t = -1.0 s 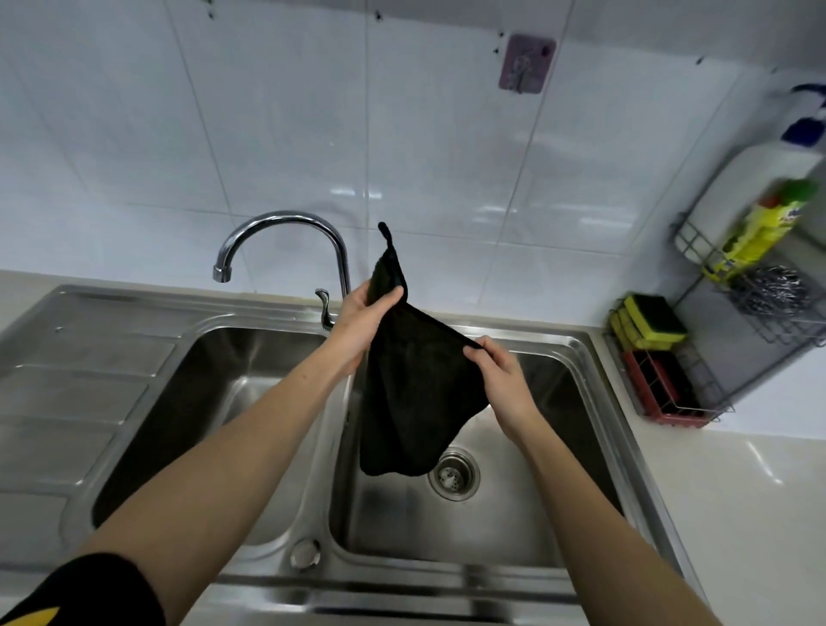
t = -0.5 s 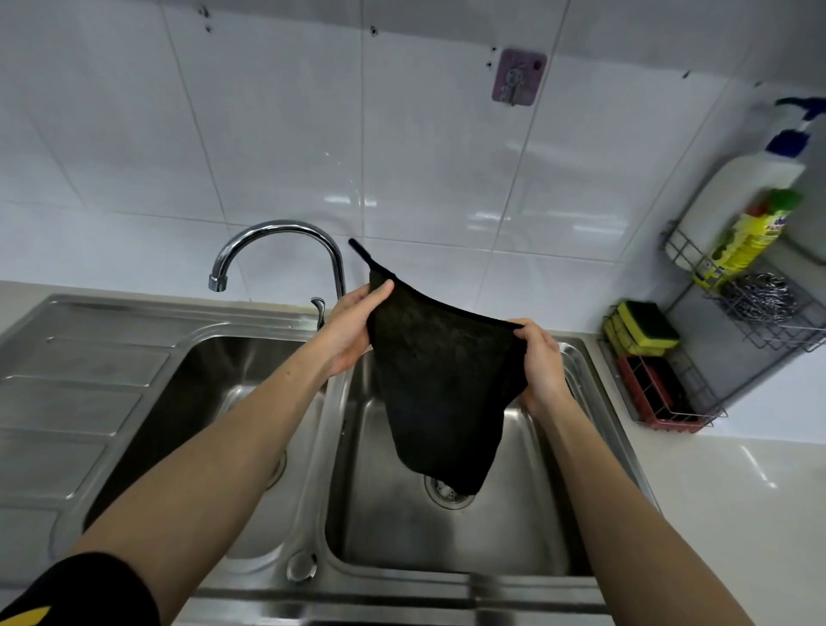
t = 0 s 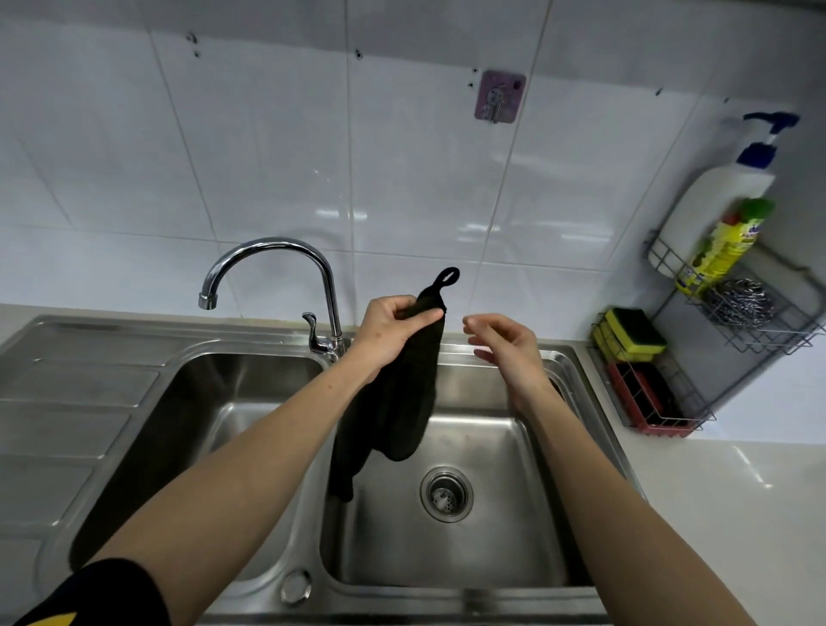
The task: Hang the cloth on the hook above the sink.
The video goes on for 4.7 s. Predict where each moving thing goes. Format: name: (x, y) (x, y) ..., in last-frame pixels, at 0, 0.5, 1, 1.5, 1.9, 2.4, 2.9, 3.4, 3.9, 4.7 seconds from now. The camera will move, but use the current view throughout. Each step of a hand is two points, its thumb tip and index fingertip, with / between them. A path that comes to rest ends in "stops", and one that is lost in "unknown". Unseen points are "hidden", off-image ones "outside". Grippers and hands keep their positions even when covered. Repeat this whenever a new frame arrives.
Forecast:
black cloth with hanging loop: (401, 390) (424, 387) (441, 360) (491, 309) (482, 264) (474, 263) (474, 272) (475, 270) (475, 284) (459, 275)
left hand: (439, 312)/(434, 317) (444, 316)/(435, 311) (436, 248)/(438, 247) (480, 181)/(480, 187) (499, 122)/(496, 131) (487, 115)/(482, 122) (466, 186)/(483, 186) (442, 237)/(437, 237) (408, 306)/(411, 302) (400, 272)/(399, 268)
right hand: (466, 319)/(461, 321) (440, 288)/(442, 288) (459, 261)/(457, 260) (491, 203)/(492, 202) (509, 136)/(504, 140) (492, 141)/(489, 146) (502, 166)/(484, 178) (511, 263)/(511, 267) (548, 273)/(551, 272) (530, 259)/(533, 252)

